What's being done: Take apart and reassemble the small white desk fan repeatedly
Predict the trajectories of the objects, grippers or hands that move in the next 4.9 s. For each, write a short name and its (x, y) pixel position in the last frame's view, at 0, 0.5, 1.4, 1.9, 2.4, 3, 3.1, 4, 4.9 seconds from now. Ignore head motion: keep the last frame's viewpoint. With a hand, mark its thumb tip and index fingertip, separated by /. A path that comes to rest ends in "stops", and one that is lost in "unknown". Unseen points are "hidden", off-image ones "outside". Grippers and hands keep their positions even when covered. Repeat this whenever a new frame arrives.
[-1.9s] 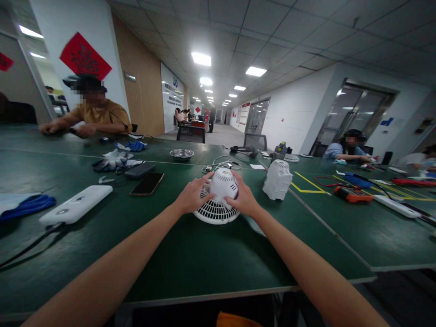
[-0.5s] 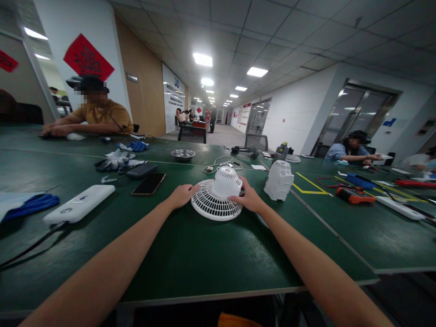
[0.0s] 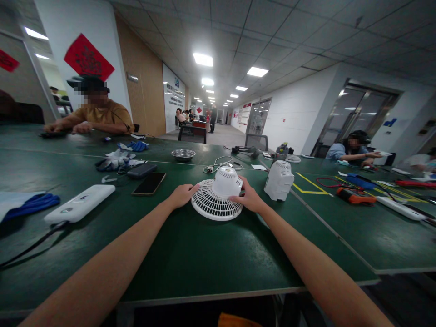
white round fan grille with motor: (216, 203) (216, 203) (218, 187) (216, 190) (220, 193) (210, 188) stops
white vented motor cover: (227, 183) (227, 183) (235, 172) (232, 180) (244, 184) (254, 187) stops
stack of white motor covers: (279, 181) (279, 181) (279, 181) (279, 181) (279, 181) (279, 178) (280, 179) (282, 175) (261, 173)
left hand: (200, 185)/(195, 195) (200, 185)/(196, 196) (189, 172)/(194, 182) (203, 183)/(203, 183) (207, 186)/(205, 185) (199, 186)/(197, 187) stops
right hand: (232, 198)/(237, 176) (232, 198)/(237, 176) (237, 185)/(236, 176) (235, 184)/(223, 191) unknown

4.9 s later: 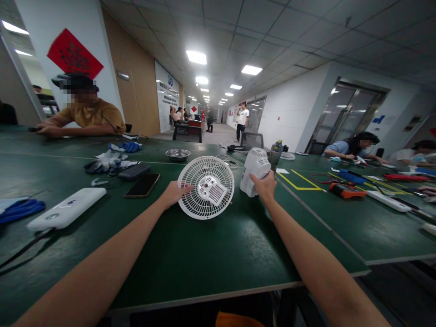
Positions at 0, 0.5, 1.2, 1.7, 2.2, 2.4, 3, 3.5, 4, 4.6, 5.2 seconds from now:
stack of white motor covers: (255, 171) (277, 173) (281, 174) (279, 180) stops
white vented motor cover: hidden hidden (284, 164) (285, 160) (239, 177) stops
right hand: (253, 174)/(266, 171) (274, 175)/(290, 173) (280, 172)/(297, 168) (278, 169)/(298, 163) (240, 184)/(248, 173) (240, 183)/(248, 173) (244, 180)/(252, 176) stops

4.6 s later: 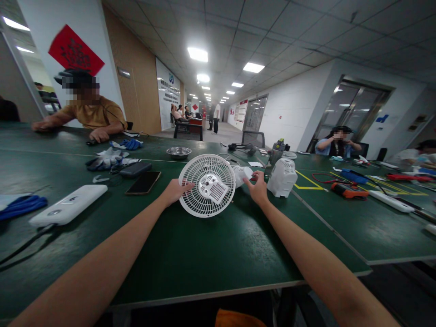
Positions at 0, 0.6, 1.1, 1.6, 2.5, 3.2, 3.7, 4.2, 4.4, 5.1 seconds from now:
white round fan grille with motor: (207, 185) (207, 186) (207, 186) (207, 186) (204, 194) (206, 200) stops
white vented motor cover: (243, 176) (242, 176) (240, 178) (239, 177) (239, 177) (237, 179) (241, 176) (226, 172) (219, 177) (217, 183)
left hand: (195, 184)/(193, 185) (195, 184)/(192, 186) (195, 184)/(193, 185) (195, 184)/(193, 186) (180, 170)/(191, 182) (194, 181)/(190, 190) (194, 182)/(190, 191) (191, 174)/(194, 178) (195, 174)/(201, 171) (207, 186)/(207, 177)
right hand: (245, 178)/(253, 174) (244, 179)/(252, 175) (239, 190)/(250, 177) (233, 180)/(232, 182) (224, 193)/(231, 181) (240, 186)/(244, 172) (251, 175)/(245, 179) (232, 183)/(238, 169) (225, 192)/(233, 169) (225, 193)/(227, 171)

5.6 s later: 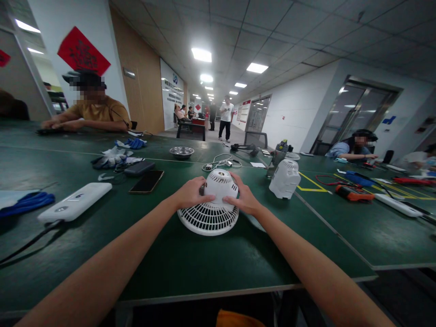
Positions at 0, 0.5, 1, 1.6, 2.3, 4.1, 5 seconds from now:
white round fan grille with motor: (208, 214) (208, 214) (208, 214) (213, 210) (213, 210) (215, 183) (218, 189)
white vented motor cover: (221, 187) (221, 187) (220, 187) (218, 184) (219, 186) (232, 174) hidden
right hand: (225, 198)/(228, 172) (224, 201)/(227, 173) (223, 200)/(227, 172) (226, 200)/(228, 172) (228, 203)/(226, 175) (237, 179)/(230, 178) unknown

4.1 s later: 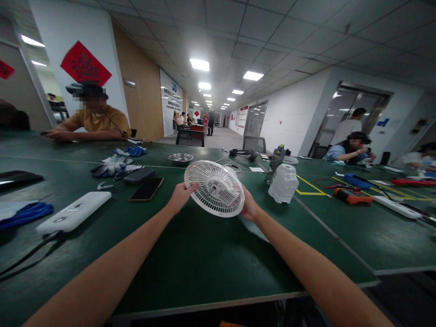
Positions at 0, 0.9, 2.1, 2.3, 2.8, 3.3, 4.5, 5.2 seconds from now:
stack of white motor covers: (283, 183) (283, 183) (284, 176) (280, 167) (263, 174) (272, 173) (275, 173) (279, 178)
white vented motor cover: (231, 180) hidden (253, 189) (253, 189) (253, 189) hidden hidden hidden

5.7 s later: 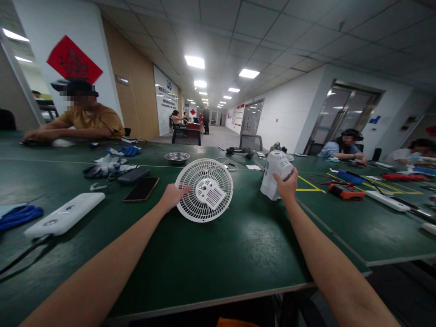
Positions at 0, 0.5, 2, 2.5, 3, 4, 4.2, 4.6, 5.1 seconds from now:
white round fan grille with motor: (204, 190) (205, 190) (204, 190) (209, 184) (205, 201) (206, 203) (206, 203) (206, 206) (207, 208)
white vented motor cover: (280, 164) (280, 159) (237, 184) (237, 184) (237, 184) (236, 182) (232, 178) (215, 182) (216, 185)
left hand: (192, 187)/(190, 188) (193, 187)/(190, 188) (192, 187)/(191, 189) (182, 176)/(189, 187) unknown
right hand: (276, 175)/(292, 166) (275, 171)/(294, 161) (223, 189)/(213, 199) (227, 185)/(226, 187) (222, 202)/(228, 196) (241, 184)/(247, 179) (242, 178)/(240, 179) (221, 197)/(227, 176) (224, 197)/(226, 175)

